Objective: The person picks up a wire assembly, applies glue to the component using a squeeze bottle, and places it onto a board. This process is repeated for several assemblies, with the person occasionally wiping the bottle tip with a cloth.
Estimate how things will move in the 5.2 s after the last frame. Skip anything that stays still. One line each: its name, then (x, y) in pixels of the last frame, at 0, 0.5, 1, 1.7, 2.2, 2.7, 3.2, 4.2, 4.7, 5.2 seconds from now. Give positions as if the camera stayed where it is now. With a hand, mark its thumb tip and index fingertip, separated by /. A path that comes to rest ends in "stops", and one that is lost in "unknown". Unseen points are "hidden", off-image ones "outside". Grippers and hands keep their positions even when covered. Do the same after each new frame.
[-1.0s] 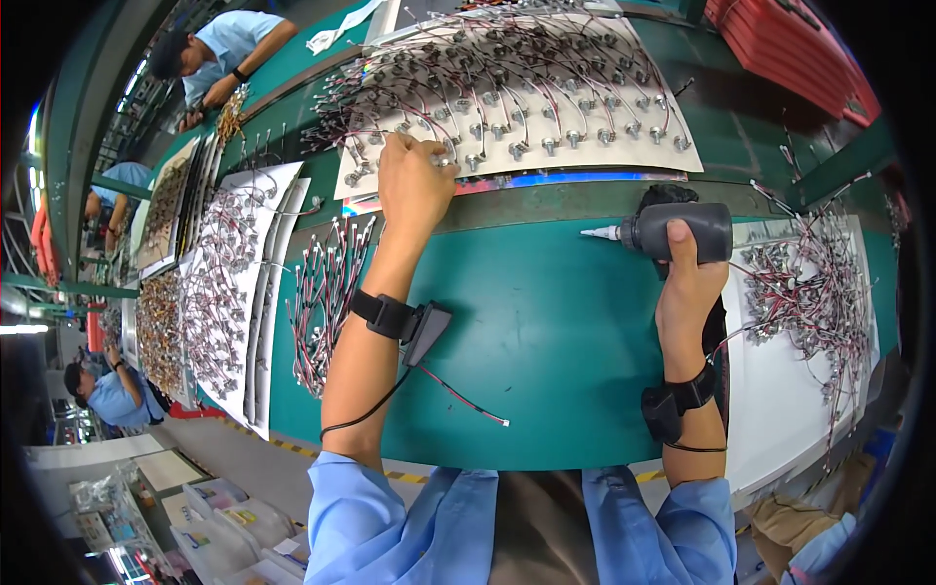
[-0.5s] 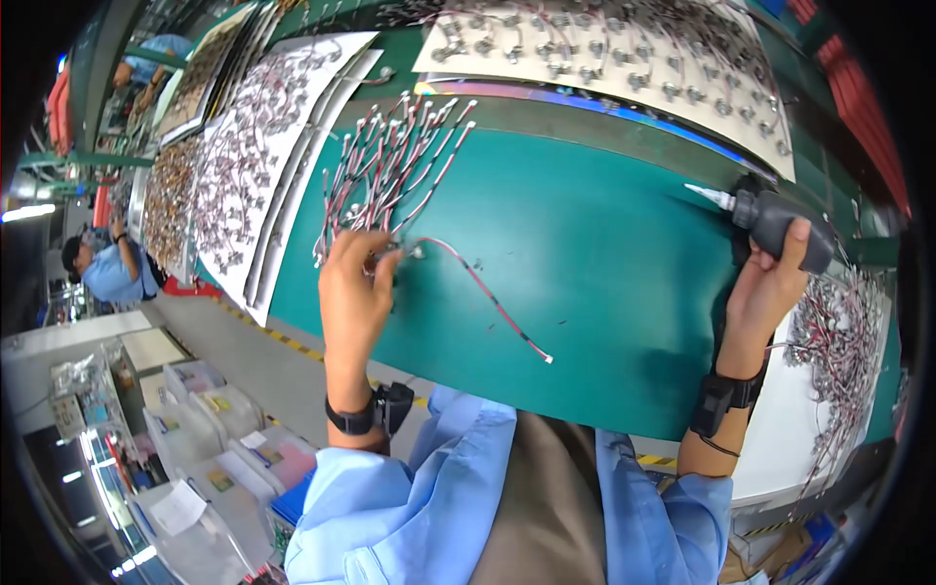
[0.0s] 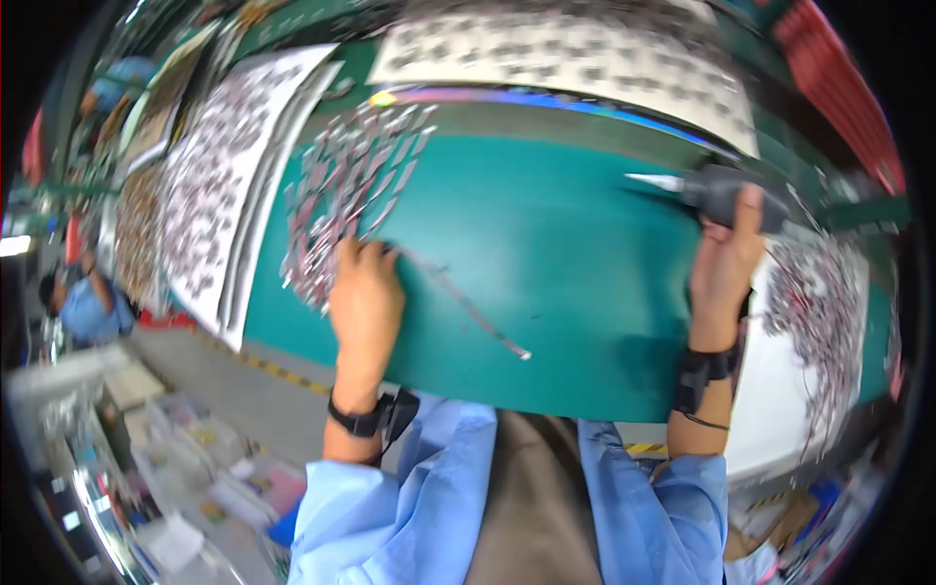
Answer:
dark glue squeeze bottle: (724, 197) (725, 192) (730, 205) (662, 264) (656, 265) (653, 267) (653, 265) (670, 260) (654, 266) (693, 215)
red and white wire assembly: (450, 290) (427, 200) (540, 203) (507, 184) (505, 184) (504, 183) (503, 182) (480, 189) stops
left hand: (385, 260)/(379, 253) (289, 239)/(278, 226) (489, 279)/(493, 261) (520, 256)/(518, 236) (527, 258)/(521, 239) (518, 260)/(515, 243) stops
right hand: (756, 187)/(740, 187) (738, 184)/(727, 180) (767, 209)/(747, 188) (666, 299)/(700, 213) (654, 303)/(692, 214) (645, 308)/(693, 217) (648, 305)/(686, 210) (683, 302)/(707, 208) (653, 311)/(689, 212) (750, 234)/(711, 182)

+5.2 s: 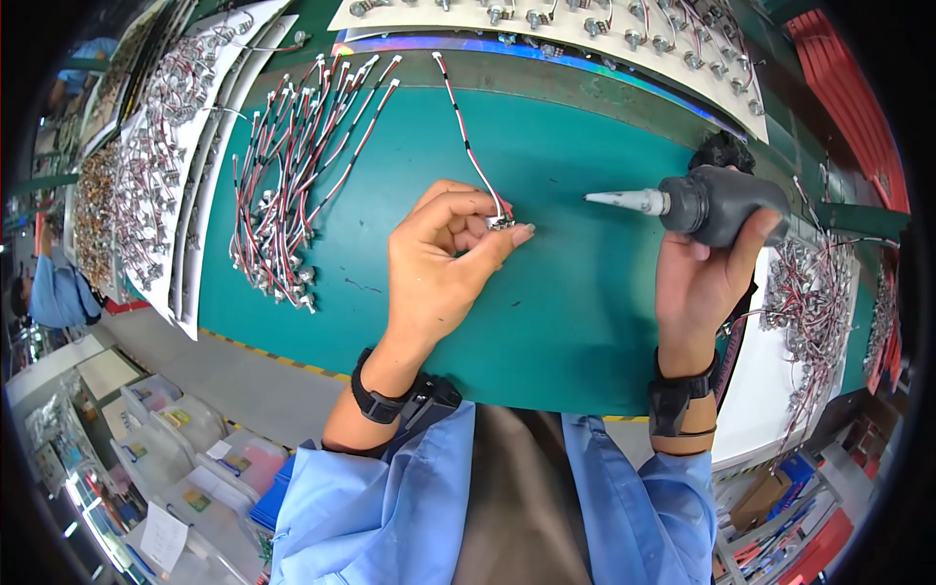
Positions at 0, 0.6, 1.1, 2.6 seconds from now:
dark glue squeeze bottle: (717, 205) (698, 263) (673, 279) (695, 163)
red and white wire assembly: (468, 146) (452, 151) (450, 158) (459, 144)
right hand: (777, 238)/(739, 171) (718, 318)/(724, 196) (618, 361)/(710, 224) (741, 162)/(709, 146)

